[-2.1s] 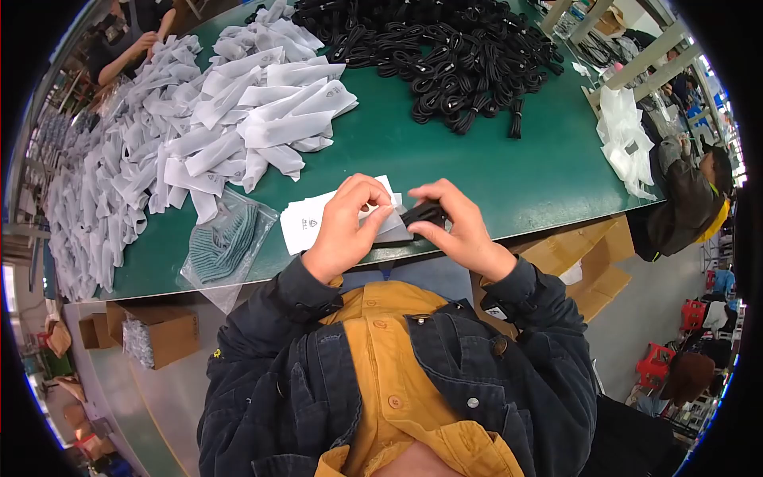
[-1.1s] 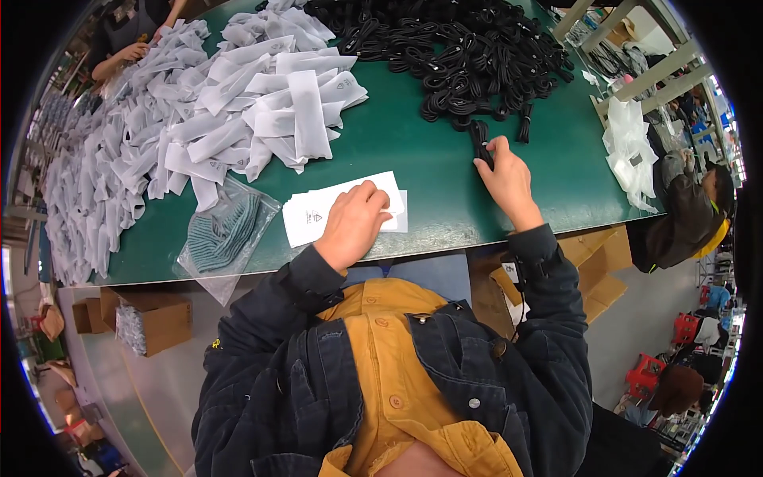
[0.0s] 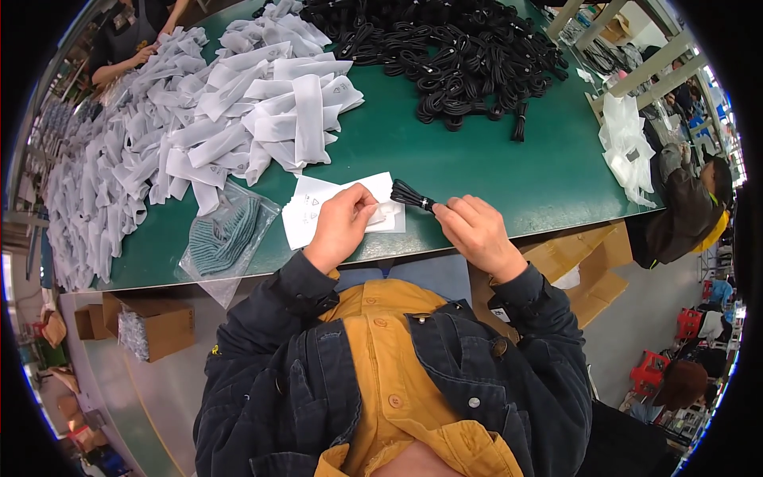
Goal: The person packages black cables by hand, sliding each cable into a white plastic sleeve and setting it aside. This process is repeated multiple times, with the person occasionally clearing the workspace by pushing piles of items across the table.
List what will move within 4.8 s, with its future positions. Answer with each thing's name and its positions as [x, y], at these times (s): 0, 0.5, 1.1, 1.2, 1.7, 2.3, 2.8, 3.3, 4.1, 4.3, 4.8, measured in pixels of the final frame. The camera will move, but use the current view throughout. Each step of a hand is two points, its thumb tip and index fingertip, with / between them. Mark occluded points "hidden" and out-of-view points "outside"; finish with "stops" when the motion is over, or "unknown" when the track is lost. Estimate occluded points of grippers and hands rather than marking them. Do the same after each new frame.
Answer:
coiled black cable: [426, 203] [419, 225] [392, 171] hidden hidden hidden hidden hidden hidden hidden hidden
white plastic sleeve: [334, 200] [342, 208] [382, 174] [371, 159] [282, 109] [282, 109] [282, 109] [282, 109] hidden hidden hidden
coiled black cable: hidden hidden hidden hidden [472, 116] [448, 180] [418, 219] [412, 206] hidden hidden hidden
white plastic sleeve: hidden hidden [360, 210] [360, 210] [330, 210] [333, 208] [340, 200] [352, 194] [313, 111] [283, 111] [238, 104]
left hand: [373, 208]/[368, 205] [384, 219]/[382, 213] [376, 163]/[373, 162] [355, 134]/[355, 134] [378, 212]/[376, 199] [378, 208]/[373, 207] [390, 217]/[388, 215] [382, 204]/[378, 198] [307, 103]/[309, 101] [262, 76]/[267, 76] [207, 70]/[209, 67]
right hand: [445, 222]/[440, 211] [429, 234]/[426, 221] [404, 194]/[400, 176] [404, 171]/[399, 152] [460, 121]/[474, 118] [462, 185]/[455, 179] [429, 221]/[425, 215] [420, 212]/[419, 194] [449, 156]/[459, 141] [458, 166]/[464, 148] [469, 171]/[470, 149]

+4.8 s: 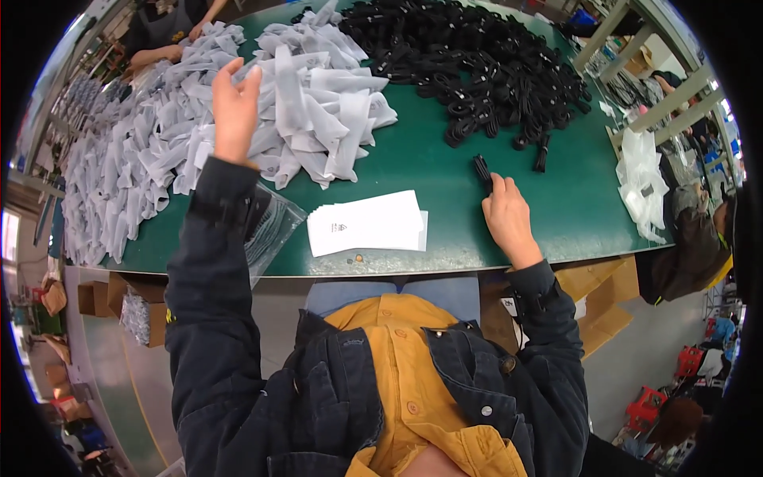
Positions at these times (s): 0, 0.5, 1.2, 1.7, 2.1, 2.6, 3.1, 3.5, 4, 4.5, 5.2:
coiled black cable: [485, 179] [466, 202] [441, 230] [446, 205] hidden hidden hidden hidden hidden hidden hidden
white plastic sleeve: [365, 222] [358, 219] [372, 202] [414, 232] [344, 111] [316, 112] [316, 112] [316, 112] [316, 112] hidden hidden
coiled black cable: hidden hidden hidden hidden hidden [479, 140] [447, 217] [443, 243] [434, 208] hidden hidden
white plastic sleeve: hidden hidden hidden hidden [368, 219] [355, 221] [357, 219] [361, 219] [404, 218] [327, 103] [313, 93]
coiled black cable: hidden hidden hidden hidden hidden [460, 136] [460, 136] [460, 136] [460, 136] [464, 134] [448, 204]
white plastic sleeve: hidden hidden hidden hidden hidden hidden hidden hidden hidden [374, 219] [356, 220]
left hand: [254, 67]/[255, 64] [408, 229]/[406, 221] [407, 225]/[405, 220] [419, 210]/[414, 206] [302, 83]/[299, 79] [407, 230]/[404, 222] [399, 218]/[396, 216] [407, 232]/[407, 229] [409, 209]/[406, 206] [334, 105]/[327, 93] [402, 220]/[397, 216]
right hand: [492, 198]/[495, 176] [467, 211]/[467, 198] [447, 238]/[441, 220] [453, 215]/[459, 200] [460, 150]/[457, 135] [472, 157]/[478, 144] [461, 228]/[453, 209] [451, 244]/[438, 236] [431, 222]/[434, 199] [456, 148]/[462, 130] [465, 217]/[461, 202]

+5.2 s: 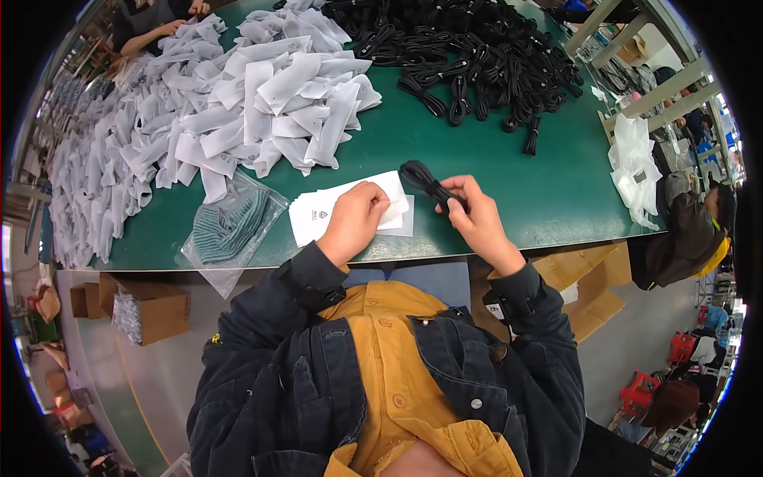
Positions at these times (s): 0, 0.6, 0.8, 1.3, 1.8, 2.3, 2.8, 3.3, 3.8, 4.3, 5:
coiled black cable: [433, 188] [427, 227] [416, 217] hidden hidden hidden hidden hidden hidden hidden hidden
white plastic sleeve: [337, 207] [346, 206] [387, 212] [370, 143] [287, 82] stops
coiled black cable: [458, 101] [458, 101] [458, 101] [458, 101] [456, 104] [435, 181] [430, 212] [418, 212] [414, 218] [414, 212] [415, 208]
white plastic sleeve: hidden hidden hidden [358, 206] [332, 210] [335, 205] [339, 206] [337, 207] [345, 196] stops
left hand: [385, 206]/[380, 202] [394, 218]/[392, 216] [387, 206]/[387, 202] [350, 120]/[357, 119] [383, 199]/[381, 182] [385, 205]/[380, 202] [380, 201]/[377, 198] stops
right hand: [450, 201]/[446, 186] [438, 226]/[427, 217] [430, 221]/[421, 210] [421, 150]/[420, 141] [435, 127]/[441, 116] [444, 191]/[450, 182] [442, 221]/[447, 210] [433, 221]/[436, 211] [431, 222]/[429, 212] [430, 203]/[426, 223] [429, 203]/[426, 206]

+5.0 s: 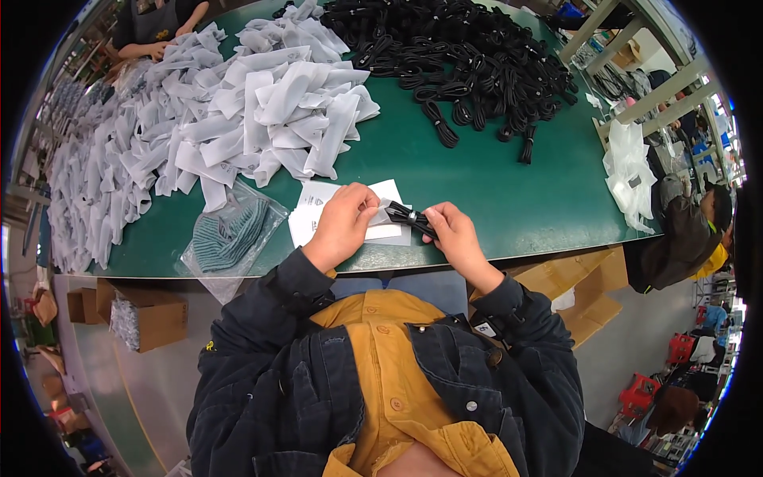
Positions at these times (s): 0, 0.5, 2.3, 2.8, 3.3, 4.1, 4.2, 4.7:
coiled black cable: [412, 218] [410, 191] hidden hidden hidden hidden hidden hidden
white plastic sleeve: [340, 205] [379, 201] hidden hidden hidden hidden hidden hidden
pile of white sleeved cables: [197, 124] [197, 124] [160, 118] [154, 110] [173, 109] [171, 106] [169, 112] [164, 119]
left hand: [373, 210]/[370, 209] [380, 180]/[375, 178] [196, 125]/[205, 91] [221, 217]/[223, 170] [218, 184]/[226, 149] [189, 217]/[191, 177] [189, 232]/[191, 194] [200, 230]/[196, 198]
right hand: [426, 214]/[424, 216] [407, 205]/[408, 180] [223, 105]/[216, 77] [289, 37]/[288, 14] [289, 42]/[303, 28] [317, 65]/[334, 56] [298, 71]/[313, 60] [305, 131]/[292, 80]

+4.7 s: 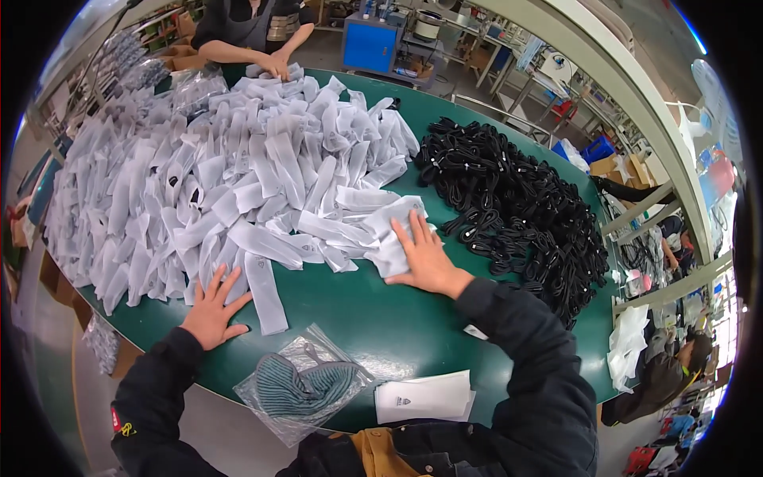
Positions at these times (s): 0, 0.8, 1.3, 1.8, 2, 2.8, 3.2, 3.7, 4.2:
clear bag with striped knit fabric: [304, 384] [304, 384] [304, 384] [304, 384] [304, 384] [304, 384] [310, 373] [287, 393] [307, 387]
coiled black cable: hidden hidden hidden hidden hidden [458, 202] [488, 290] [484, 370] [484, 388]
white plastic sleeve: [423, 397] [423, 397] [423, 397] [423, 397] [423, 397] [423, 397] [423, 397] [423, 397] [401, 376]
left hand: [240, 335]/[243, 299] [251, 351]/[254, 320] [250, 349]/[252, 318] [253, 350]/[254, 318] [253, 347]/[255, 314] [242, 331]/[250, 299] [303, 386]/[302, 370] [369, 388]/[364, 382] [447, 387]/[444, 384]
right hand: [384, 280]/[388, 219] [391, 136]/[404, 132] [387, 120]/[391, 115] [397, 135]/[406, 137] [413, 148]/[419, 137] [471, 207]/[467, 200] [501, 297]/[499, 285] [486, 374]/[493, 364] [494, 382]/[498, 374]

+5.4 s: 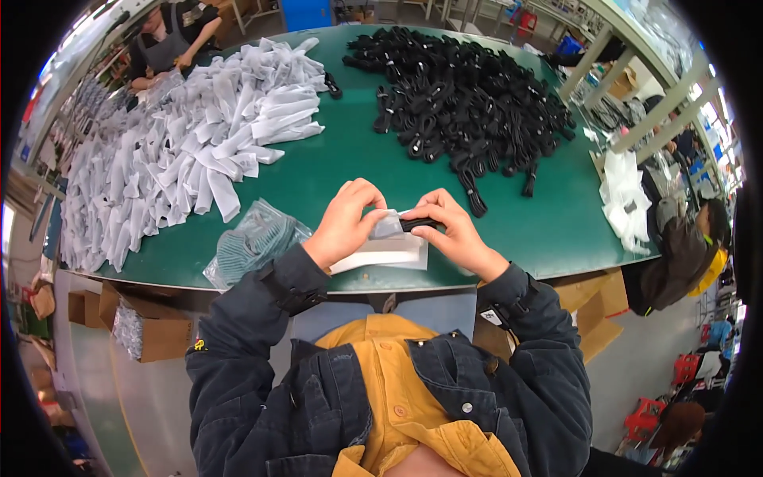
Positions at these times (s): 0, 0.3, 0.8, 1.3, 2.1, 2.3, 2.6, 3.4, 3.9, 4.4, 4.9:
coiled black cable: [416, 223] [373, 146] hidden hidden hidden hidden hidden hidden hidden hidden hidden
white plastic sleeve: [381, 225] [335, 180] [272, 114] [238, 133] stops
coiled black cable: [333, 86] [333, 86] [333, 86] [369, 127] [438, 240] [430, 248] [445, 232] [426, 229] hidden hidden hidden
white plastic sleeve: hidden [364, 239] [364, 239] [364, 239] [353, 240] [354, 237] [354, 230] [395, 230] [314, 146] [314, 156] [314, 156]
coiled black cable: [472, 193] [472, 193] [472, 193] [472, 193] [472, 193] [472, 193] [472, 193] [472, 193] [469, 186] [442, 233] [430, 249]
white plastic sleeve: hidden hidden hidden hidden hidden hidden hidden hidden [381, 234] [358, 238] [358, 239]
left hand: [380, 214]/[377, 208] [341, 155]/[339, 157] [246, 99]/[251, 101] [337, 200]/[334, 192] [395, 239]/[391, 236] [396, 238]/[394, 234] [387, 236]/[388, 232] [399, 220]/[399, 217] [361, 176]/[358, 164] [399, 240]/[396, 237] [400, 242]/[396, 239]
right hand: [414, 225]/[411, 212] [369, 158]/[367, 141] [337, 99]/[337, 88] [379, 127]/[378, 121] [449, 256]/[447, 239] [442, 259]/[439, 245] [448, 246]/[448, 233] [425, 242]/[422, 223] [472, 206]/[474, 191] [456, 247]/[453, 230] [449, 256]/[440, 239]

